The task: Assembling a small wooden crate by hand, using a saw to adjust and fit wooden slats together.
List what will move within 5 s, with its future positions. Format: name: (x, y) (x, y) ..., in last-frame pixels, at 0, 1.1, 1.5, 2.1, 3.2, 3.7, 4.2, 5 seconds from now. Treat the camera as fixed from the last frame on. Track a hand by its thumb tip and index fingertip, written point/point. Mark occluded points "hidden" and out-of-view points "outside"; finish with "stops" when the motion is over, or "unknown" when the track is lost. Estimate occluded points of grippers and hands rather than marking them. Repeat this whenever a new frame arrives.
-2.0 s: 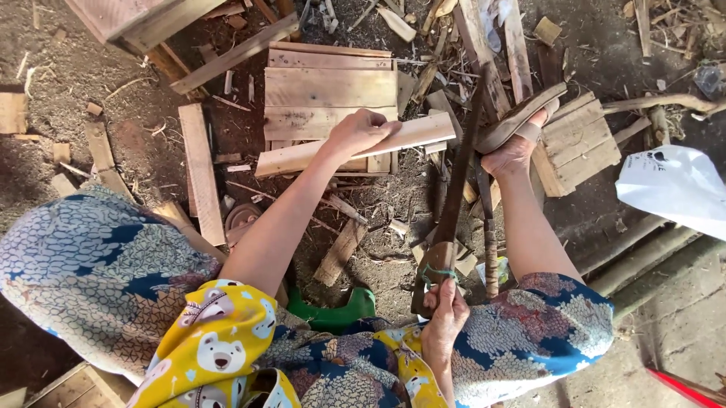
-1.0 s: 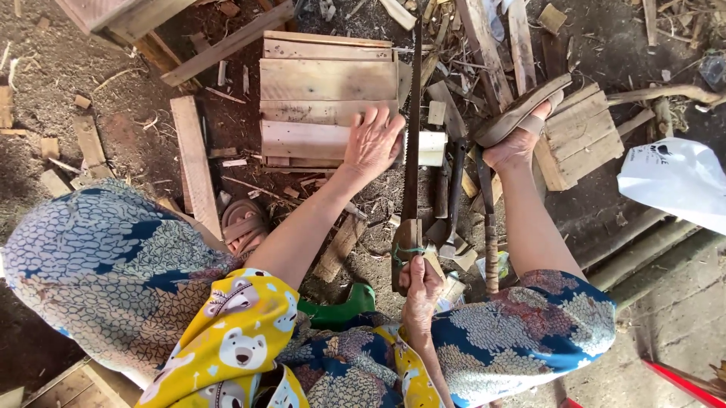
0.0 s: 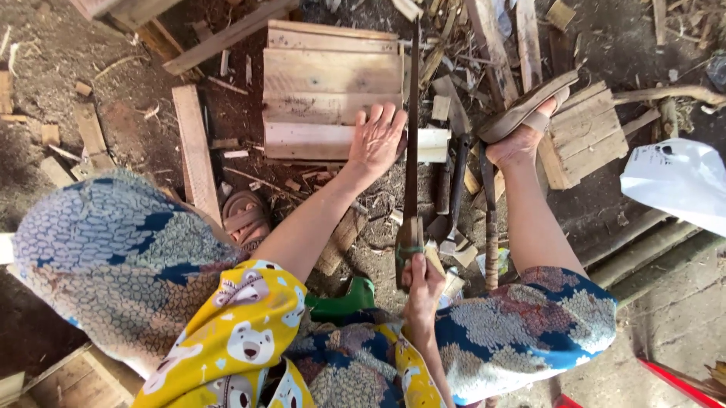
hand saw with wooden handle: (412, 164) (411, 173) (413, 171) (409, 156) (411, 173) (410, 165) (408, 188) (412, 180)
left hand: (401, 134)/(398, 123) (388, 132)/(395, 121) (390, 130)/(396, 113) (390, 134)/(390, 126) (391, 133)/(396, 123) (399, 139)/(395, 129) (397, 136)/(394, 131) (361, 118)/(358, 123)
right hand: (422, 254)/(404, 275) (418, 264)/(408, 281) (420, 272)/(407, 288) (420, 247)/(405, 267) (417, 272)/(405, 289) (420, 259)/(402, 279) (421, 280)/(405, 304) (418, 279)/(407, 293)

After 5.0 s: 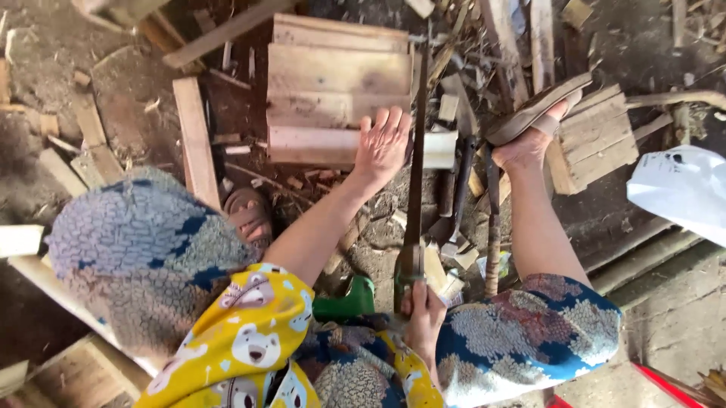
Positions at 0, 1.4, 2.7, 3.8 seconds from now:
hand saw with wooden handle: (415, 181) (420, 162) (417, 187) (414, 182)
left hand: (367, 118)/(363, 123) (404, 133)/(404, 128) (397, 142)/(401, 128) (396, 140)/(399, 124)
right hand: (420, 281)/(408, 295) (431, 252)/(414, 276) (428, 277)/(413, 302) (424, 282)/(410, 301)

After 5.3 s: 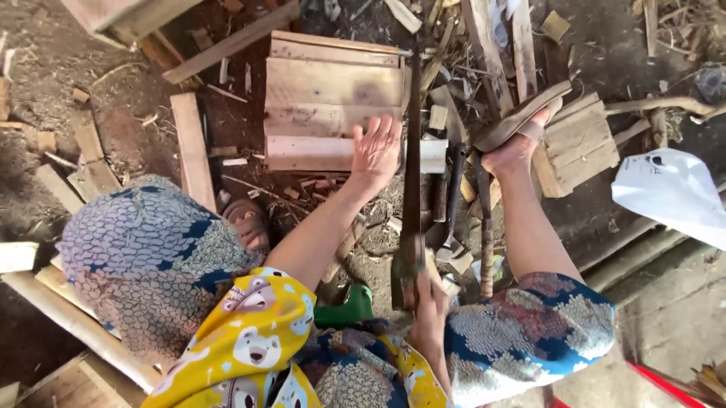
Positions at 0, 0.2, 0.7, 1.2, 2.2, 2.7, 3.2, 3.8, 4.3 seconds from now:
hand saw with wooden handle: (412, 181) (411, 164) (417, 157) (413, 186) (448, 171) (442, 240) stops
long pale wooden slat: (346, 154) (345, 153) (351, 158) (347, 153) (364, 165) (399, 180) (406, 207) (367, 159) (362, 149)
left hand: (390, 146)/(395, 133) (390, 142)/(394, 133) (396, 144)/(396, 131) (392, 143)/(395, 129) (382, 169)/(371, 147) (400, 170)/(412, 168) (350, 204)/(334, 186) (338, 167)/(304, 164) (358, 162)/(336, 164)
right hand: (425, 269)/(412, 290) (428, 253)/(413, 276) (425, 249)/(413, 264) (429, 281)/(416, 300) (427, 220)/(429, 228) (461, 213)/(495, 176) (498, 222)/(545, 214) (443, 152)/(503, 149) (437, 115)/(465, 122)

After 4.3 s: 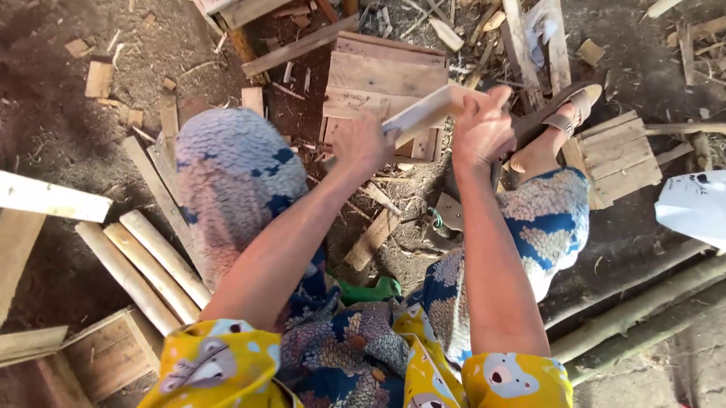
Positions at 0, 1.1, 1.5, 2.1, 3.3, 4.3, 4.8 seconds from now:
long pale wooden slat: (403, 122) (432, 154) (480, 181) (440, 146) (387, 142) stops
left hand: (398, 134)/(379, 139) (404, 152)/(375, 164) (407, 146)/(382, 157) (422, 135)/(400, 146) (330, 142)/(324, 127) (327, 135)/(325, 118) (328, 137)/(325, 118)
right hand: (468, 94)/(491, 97) (555, 63)/(535, 89) (554, 95)/(540, 112) (564, 122)/(521, 108) (444, 140)/(448, 123) (445, 153)/(459, 122) (446, 153)/(457, 125)

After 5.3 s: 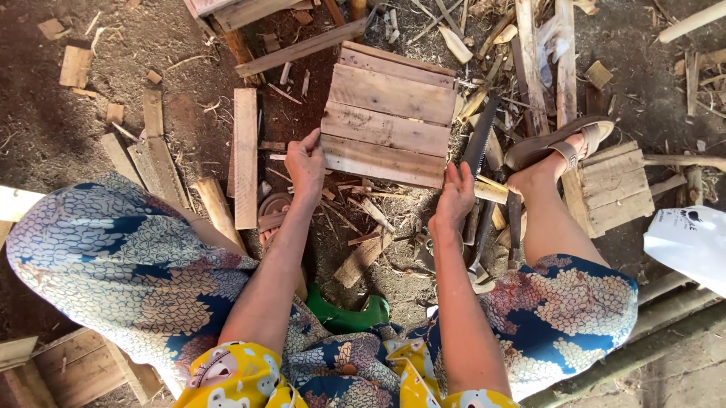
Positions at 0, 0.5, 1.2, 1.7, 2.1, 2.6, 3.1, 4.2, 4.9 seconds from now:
left hand: (319, 150)/(316, 128) (317, 148)/(316, 131) (323, 148)/(318, 137) (322, 150)/(313, 132) (322, 151)/(316, 134) (320, 142)/(312, 129) (285, 133)/(297, 131) (290, 144)/(320, 141) (299, 139)/(322, 150)
right hand: (449, 188)/(467, 160) (454, 184)/(475, 163) (437, 174)/(451, 158) (436, 175)/(454, 158) (434, 173)/(448, 156) (448, 170)/(459, 159) (465, 175)/(461, 169) (428, 180)/(418, 181) (444, 186)/(435, 188)

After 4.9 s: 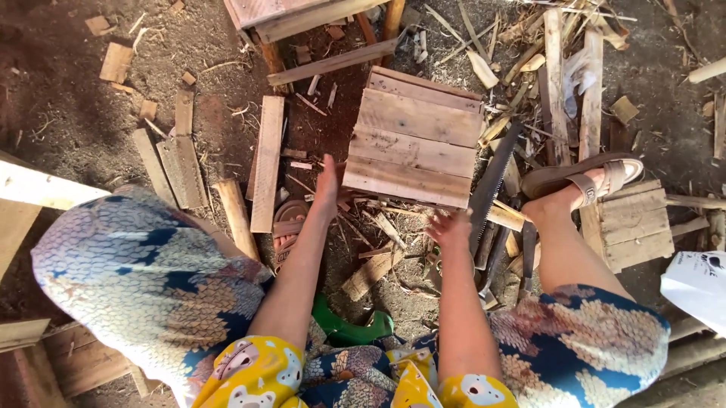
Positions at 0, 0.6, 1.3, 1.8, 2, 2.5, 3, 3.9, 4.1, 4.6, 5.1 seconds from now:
wide wooden slat: (419, 118) (419, 118) (419, 118) (419, 118) (419, 118) (418, 119) (439, 113) (551, 255) (553, 258) (549, 263) (494, 179)
wooden slat with dark markings: (412, 151) (412, 151) (412, 151) (411, 157) (410, 156) (410, 153) (423, 149) (571, 277) (571, 280) (574, 287) (504, 156)
left hand: (327, 152)/(347, 164) (293, 174)/(309, 172) (342, 145)/(337, 137) (353, 125)/(349, 121) (355, 123)/(351, 118) (358, 121)/(355, 119) (375, 112)/(378, 106) (506, 354)/(517, 362) (500, 355)/(508, 362) (489, 353)/(491, 355) (444, 166)/(450, 178)
right hand: (462, 209)/(452, 209) (494, 188)/(483, 178) (479, 177)/(485, 168) (472, 158)/(473, 153) (466, 159)/(473, 149) (464, 159)/(474, 149) (478, 154)/(489, 147) (640, 192)/(613, 185) (649, 190)/(624, 193) (666, 202)/(635, 211) (577, 152)/(540, 142)

